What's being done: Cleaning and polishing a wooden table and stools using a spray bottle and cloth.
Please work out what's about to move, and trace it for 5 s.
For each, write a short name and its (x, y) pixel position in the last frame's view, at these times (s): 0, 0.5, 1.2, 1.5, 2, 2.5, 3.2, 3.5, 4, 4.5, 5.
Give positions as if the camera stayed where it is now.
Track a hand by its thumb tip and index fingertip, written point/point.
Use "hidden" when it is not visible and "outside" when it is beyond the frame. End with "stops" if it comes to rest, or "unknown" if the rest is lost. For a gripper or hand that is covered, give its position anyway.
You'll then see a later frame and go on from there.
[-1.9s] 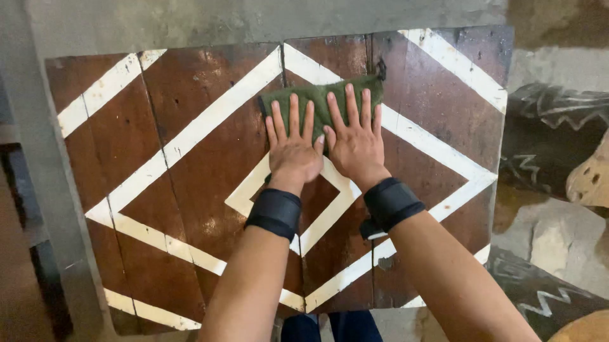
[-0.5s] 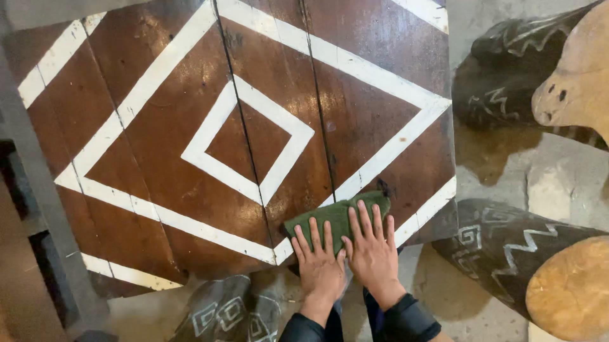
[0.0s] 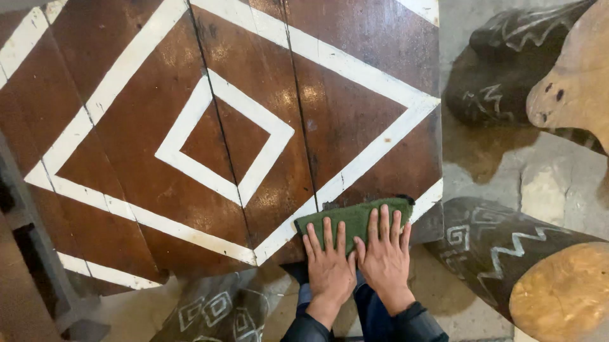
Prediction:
green and black cleaning cloth: (354, 223) (350, 145) outside outside outside outside (354, 43) (370, 96) (397, 210) (397, 269) (388, 278)
left hand: (355, 252)/(340, 222) (348, 177)/(334, 144) (303, 33)/outside (291, 2)/outside (288, 28)/outside outside (354, 80)/(342, 38) (371, 131)/(359, 94) (404, 244)/(391, 211) (383, 293)/(388, 264) (357, 300)/(358, 288)
right hand: (358, 239)/(376, 211) (349, 160)/(368, 127) (301, 9)/outside outside (286, 3)/outside outside (359, 62)/(386, 22) (375, 114)/(399, 77) (405, 223)/(427, 191) (400, 305)/(420, 266) (429, 296)/(426, 280)

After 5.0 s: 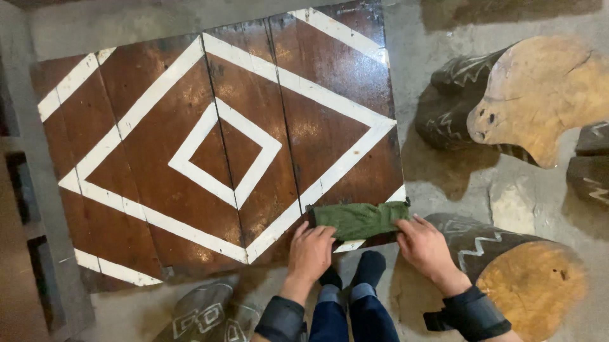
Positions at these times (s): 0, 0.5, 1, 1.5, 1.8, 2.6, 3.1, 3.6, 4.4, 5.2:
green and black cleaning cloth: (360, 220) (344, 218) (343, 221) (331, 223) (325, 228) (342, 213) (341, 183) (347, 175) (313, 66) (315, 17)
left hand: (332, 239)/(333, 231) (306, 235)/(300, 223) (300, 227)/(301, 222) (282, 222)/(275, 208) (293, 248)/(282, 210) (307, 219)/(303, 212) (319, 188)/(304, 170) (342, 187)/(324, 161) (309, 59)/(290, 31) (308, 15)/outside
right hand: (398, 237)/(395, 223) (399, 195)/(388, 202) (399, 180)/(378, 196) (394, 204)/(388, 209) (378, 221)/(379, 205) (390, 203)/(391, 196) (366, 190)/(371, 167) (349, 181)/(362, 157) (317, 59)/(329, 30) (316, 15)/outside

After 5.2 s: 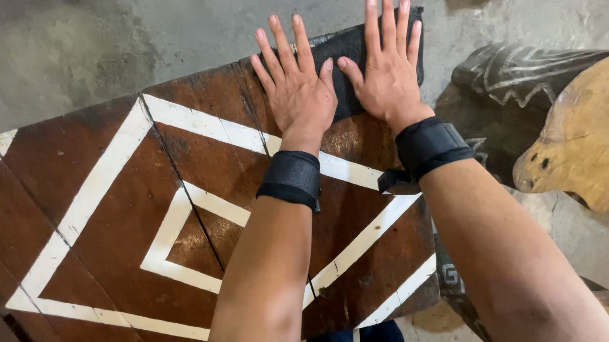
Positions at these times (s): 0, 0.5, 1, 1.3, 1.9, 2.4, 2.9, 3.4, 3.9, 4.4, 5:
green and black cleaning cloth: (341, 66) (341, 97) (364, 200) (381, 252) (398, 314) (394, 334) (319, 323) (181, 337) outside outside outside
left hand: (328, 61)/(294, 21) (332, 108)/(304, 69) (360, 218)/(336, 184) (375, 266)/(353, 236) (394, 329)/(370, 302) outside/(364, 333) outside/(295, 333) outside outside outside outside
right hand: (342, 62)/(372, 6) (346, 110)/(374, 58) (370, 212)/(388, 170) (387, 265)/(403, 227) (405, 326)/(420, 291) (403, 340)/(411, 302) (322, 330)/(314, 295) outside/(140, 335) outside outside outside

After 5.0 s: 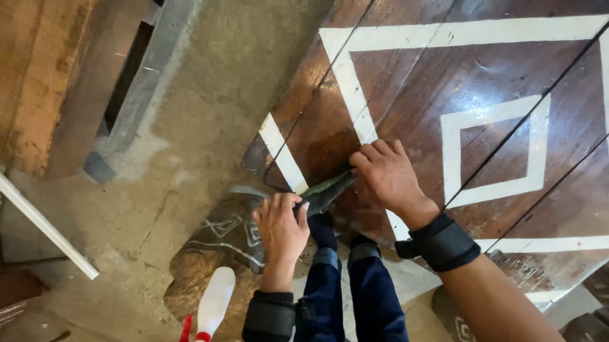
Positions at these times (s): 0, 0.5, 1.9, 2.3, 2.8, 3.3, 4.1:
green and black cleaning cloth: (325, 191) (358, 209) (323, 30) outside outside outside (477, 75)
left hand: (305, 206)/(297, 203) (323, 241)/(311, 233) (324, 72)/(302, 43) (354, 26)/outside outside (378, 11)/outside (469, 108)/(471, 72)
right hand: (360, 173)/(357, 164) (387, 171)/(391, 161) (350, 39)/outside outside outside outside (478, 112)/(501, 76)

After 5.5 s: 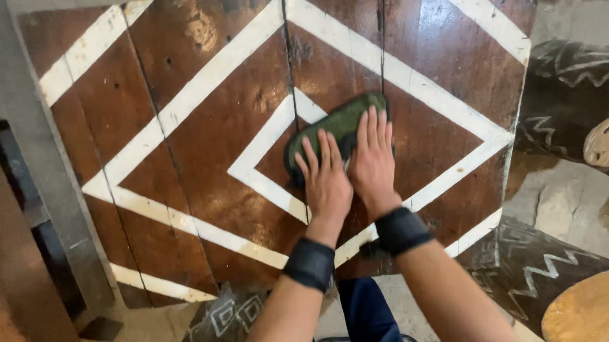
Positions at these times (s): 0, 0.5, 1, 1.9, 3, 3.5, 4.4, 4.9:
green and black cleaning cloth: (338, 133) (314, 29) (315, 40) (424, 240) (439, 77) (444, 82) (452, 93) (431, 226)
left hand: (340, 165)/(328, 135) (334, 45)/(325, 9) (335, 57)/(331, 24) (424, 276)/(426, 246) (431, 104)/(434, 72) (425, 22)/(420, 27) (440, 128)/(455, 96) (427, 256)/(438, 231)

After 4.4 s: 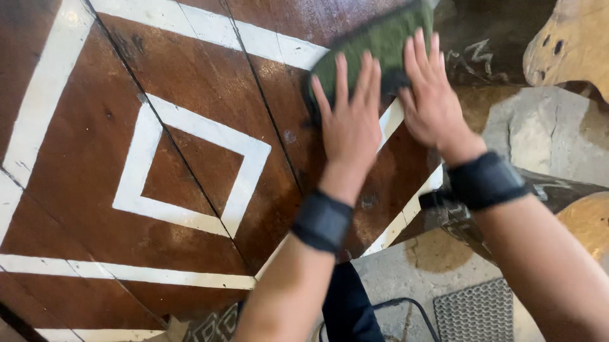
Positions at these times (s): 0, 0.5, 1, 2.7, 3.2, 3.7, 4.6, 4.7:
green and black cleaning cloth: (371, 59) (393, 217) (349, 265) outside outside outside (175, 274) (184, 275)
left hand: (369, 105)/(375, 63) (394, 253)/(400, 223) (342, 312)/(344, 281) outside unknown
right hand: (400, 92)/(411, 39) (420, 239)/(428, 203) (375, 288)/(363, 260) unknown

